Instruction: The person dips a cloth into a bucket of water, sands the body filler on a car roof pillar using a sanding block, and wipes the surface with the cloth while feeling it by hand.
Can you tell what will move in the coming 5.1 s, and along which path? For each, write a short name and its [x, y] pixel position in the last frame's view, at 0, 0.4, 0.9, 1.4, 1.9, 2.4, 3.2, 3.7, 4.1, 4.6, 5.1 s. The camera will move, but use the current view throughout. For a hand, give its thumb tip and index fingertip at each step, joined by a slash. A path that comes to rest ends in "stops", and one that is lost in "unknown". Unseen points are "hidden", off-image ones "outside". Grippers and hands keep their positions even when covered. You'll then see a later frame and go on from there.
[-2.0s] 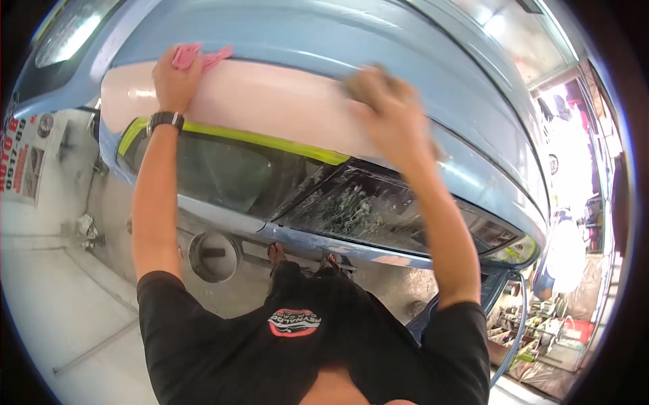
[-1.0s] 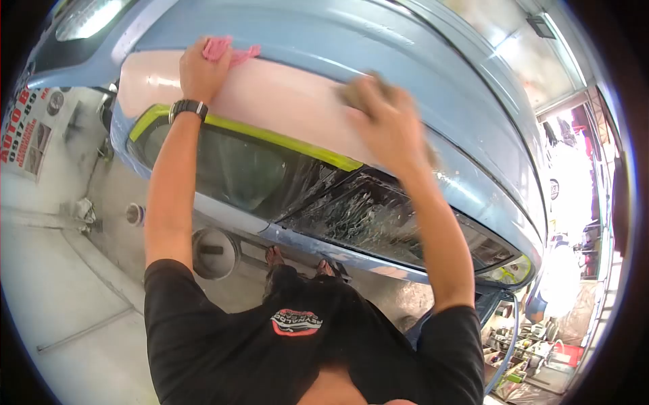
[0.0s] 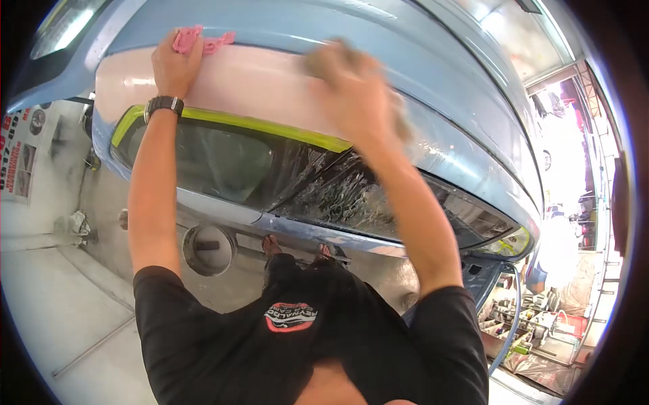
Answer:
pink cloth: [193, 40] [188, 39] [190, 38] [203, 45] [472, 155] [245, 20] [187, 38] stops
sanding block with brown sandpaper: [357, 87] [266, 54] [263, 53] [477, 233] [435, 265] [360, 310] [304, 333] [284, 334] [300, 324] [294, 321] [314, 321]
left hand: [202, 36]/[190, 32] [198, 34]/[189, 31] [199, 38]/[189, 31] [220, 38]/[211, 31] [471, 157]/[477, 142] [261, 22]/[250, 16] [350, 150]/[409, 114] [385, 151]/[437, 128] [294, 118]/[346, 81] [203, 105]/[234, 58] [330, 141]/[369, 90]
right hand: [318, 83]/[328, 48] [229, 50]/[245, 19] [220, 52]/[236, 27] [487, 214]/[500, 200] [449, 252]/[452, 238] [370, 294]/[363, 295] [321, 322]/[313, 325] [296, 327]/[288, 329] [312, 313]/[304, 316] [301, 309]/[297, 310] [321, 306]/[314, 310]

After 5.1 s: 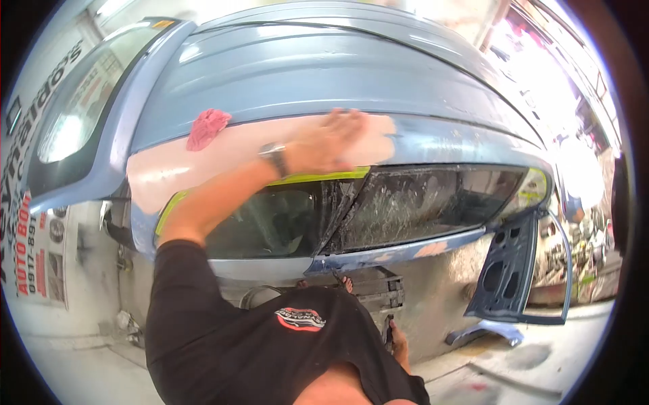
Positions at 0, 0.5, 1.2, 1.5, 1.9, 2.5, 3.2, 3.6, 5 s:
pink cloth: [208, 129] [208, 129] [208, 129] [217, 124] [235, 93] [187, 135] [172, 142] [170, 142] [176, 139]
sanding block with brown sandpaper: [389, 335] [382, 342] [395, 321] [399, 239] [310, 129] [319, 121] [262, 121] [286, 114] [335, 124]
left hand: [352, 171]/[364, 123] [353, 164]/[373, 121] [228, 177]/[229, 141] [216, 131]/[204, 110] [252, 96]/[242, 92] [202, 126]/[189, 116] [182, 135]/[173, 132] stops
right hand: [391, 319]/[386, 327] [384, 335]/[378, 340] [397, 304]/[394, 306] [389, 222]/[401, 196] [273, 142]/[269, 111] [286, 150]/[274, 125] [248, 152]/[233, 133] [263, 145]/[246, 126] [326, 149]/[303, 122]

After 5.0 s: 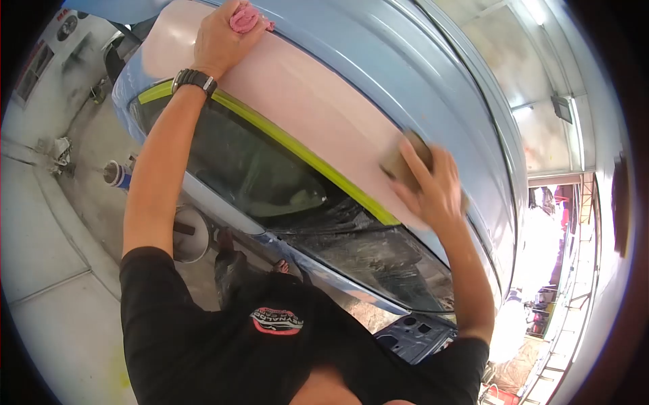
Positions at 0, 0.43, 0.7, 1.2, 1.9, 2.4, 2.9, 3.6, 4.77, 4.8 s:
pink cloth: [245, 19] [245, 18] [241, 18] [239, 18] [235, 16] [238, 15] [239, 14] [241, 15] [211, 9] [213, 9]
sanding block with brown sandpaper: [424, 174] [377, 115] [374, 114] [352, 100] [315, 64] [326, 53] [330, 56] [392, 120] [401, 153] [400, 150]
left hand: [261, 18]/[248, 9] [259, 16]/[248, 10] [258, 14]/[251, 11] [254, 8]/[253, 16] [247, 6]/[246, 13] [253, 10]/[247, 10] [251, 7]/[246, 9] [257, 10]/[252, 12] [225, 5]/[225, 7] [222, 3]/[222, 6]
right hand: [390, 181]/[400, 141] [335, 116]/[338, 74] [331, 117]/[336, 80] [306, 103]/[311, 63] [267, 68]/[272, 32] [287, 72]/[288, 33] [287, 71]/[282, 31] [346, 132]/[344, 86] [356, 147]/[359, 101] [359, 147]/[362, 101]

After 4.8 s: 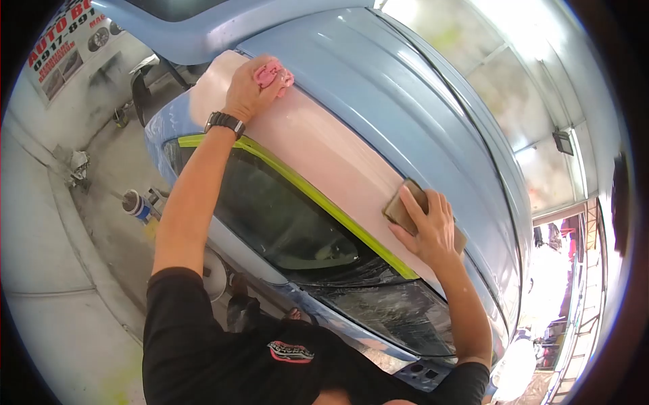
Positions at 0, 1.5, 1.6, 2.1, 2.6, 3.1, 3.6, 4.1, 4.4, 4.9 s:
sanding block with brown sandpaper: [424, 218] [409, 189] [454, 242] [432, 211] [403, 179] [365, 146] [373, 156] [389, 182] [404, 197] [372, 161]
right hand: [390, 215]/[396, 178] [367, 189]/[375, 152] [422, 244]/[437, 211] [396, 215]/[403, 177] [359, 175]/[365, 139] [316, 142]/[324, 107] [326, 149]/[332, 114] [351, 183]/[358, 144] [369, 198]/[375, 160] [330, 156]/[335, 118]

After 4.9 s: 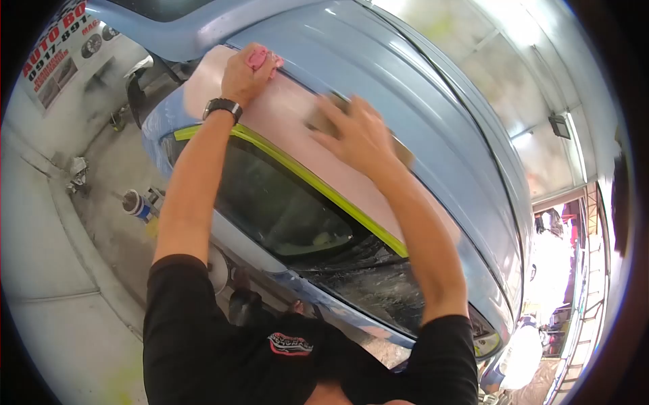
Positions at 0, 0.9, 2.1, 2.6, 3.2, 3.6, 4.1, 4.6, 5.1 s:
pink cloth: [262, 59] [260, 59] [261, 60] [263, 59] [291, 65] [276, 70] stops
sanding block with brown sandpaper: [359, 136] [404, 162] [341, 121] [378, 154] [425, 299] [318, 370] [312, 378] [293, 383] [296, 376]
left hand: [274, 53]/[269, 58] [272, 52]/[267, 56] [268, 52]/[264, 57] [272, 51]/[267, 57] [304, 74]/[292, 57] [345, 179]/[387, 155] [452, 279]/[480, 264] [388, 215]/[429, 195] [281, 136]/[315, 100]
right hand: [318, 134]/[320, 97] [367, 161]/[372, 126] [295, 119]/[297, 85] [341, 155]/[343, 119] [419, 288]/[443, 267] [330, 353]/[323, 357] [321, 368]/[312, 371] [301, 371]/[295, 375] [304, 361]/[298, 365]

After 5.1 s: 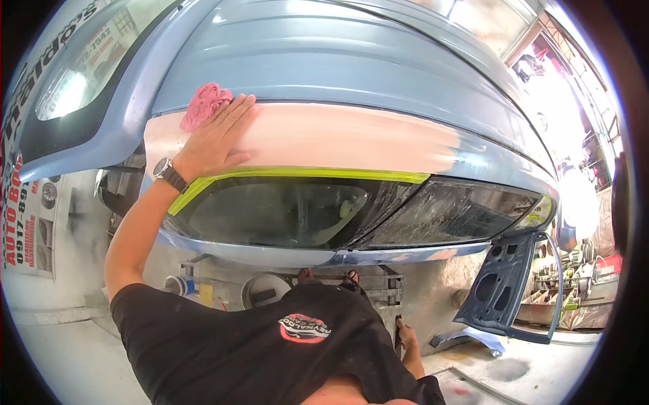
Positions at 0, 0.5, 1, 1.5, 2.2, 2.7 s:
sanding block with brown sandpaper: [399, 336] [398, 335] [384, 351] [391, 346] [400, 333] [418, 329]
left hand: [249, 156]/[254, 107] [332, 173]/[362, 120] [464, 181]/[488, 150] [412, 170]/[439, 132] [250, 166]/[255, 117] [226, 98]/[212, 90]
right hand: [397, 320]/[394, 326] [399, 318]/[394, 325] [385, 339]/[378, 346] [394, 331]/[388, 340] [399, 320]/[394, 328] [418, 314]/[414, 320]

